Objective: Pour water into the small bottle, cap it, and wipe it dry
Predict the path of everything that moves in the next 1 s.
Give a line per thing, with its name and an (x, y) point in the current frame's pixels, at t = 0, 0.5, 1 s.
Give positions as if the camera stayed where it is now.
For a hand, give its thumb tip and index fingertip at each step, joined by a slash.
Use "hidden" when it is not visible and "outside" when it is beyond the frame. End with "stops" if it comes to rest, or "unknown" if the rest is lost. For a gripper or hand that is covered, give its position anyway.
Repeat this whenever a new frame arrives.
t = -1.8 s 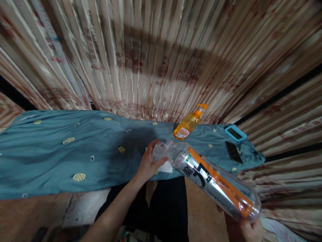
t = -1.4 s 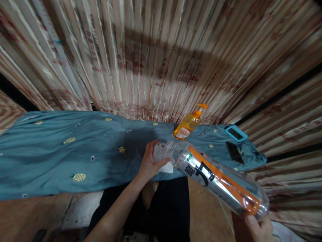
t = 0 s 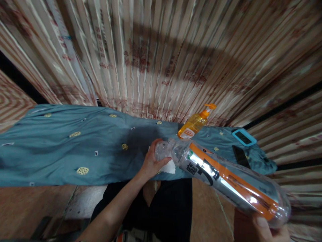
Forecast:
right hand: (248, 206)/(259, 191) (252, 203)/(270, 190) (253, 206)/(266, 193)

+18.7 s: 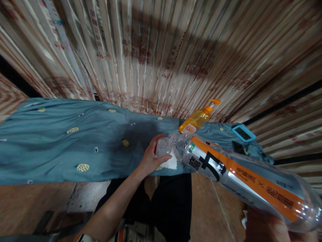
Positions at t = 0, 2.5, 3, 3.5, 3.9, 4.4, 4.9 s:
left hand: (172, 156)/(164, 137) (171, 156)/(163, 135) (170, 156)/(164, 134) (171, 157)/(167, 135) (171, 157)/(166, 134) (172, 158)/(162, 129) (171, 154)/(163, 130)

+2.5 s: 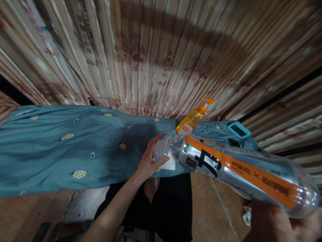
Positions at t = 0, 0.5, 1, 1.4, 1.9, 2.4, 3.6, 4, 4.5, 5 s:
large clear plastic bottle with orange and silver label: hidden hidden (243, 171) (243, 169) (243, 168) hidden (239, 161) (233, 160) (227, 152) (235, 159)
left hand: (168, 157)/(160, 137) (168, 157)/(160, 135) (168, 159)/(163, 137) (168, 158)/(162, 135) (169, 159)/(158, 131) (168, 156)/(159, 132) (168, 146)/(167, 133) (168, 147)/(168, 134) (170, 151)/(165, 132) (168, 158)/(157, 137)

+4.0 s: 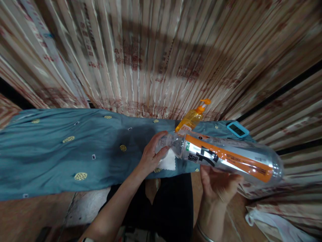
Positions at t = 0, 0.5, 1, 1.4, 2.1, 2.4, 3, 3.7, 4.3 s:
large clear plastic bottle with orange and silver label: (230, 157) (225, 149) (232, 156) (236, 164) (237, 165) (238, 166) (237, 167) (244, 170) (247, 171)
left hand: (168, 147)/(167, 134) (170, 150)/(165, 132) (168, 158)/(157, 137) (166, 157)/(158, 139) stops
right hand: (238, 174)/(229, 156) (198, 152)/(205, 143) (197, 156)/(206, 145) (196, 159)/(210, 147) (195, 159)/(204, 149) (193, 160)/(203, 149) (192, 159)/(204, 148) (191, 160)/(205, 149) (192, 160)/(200, 151)

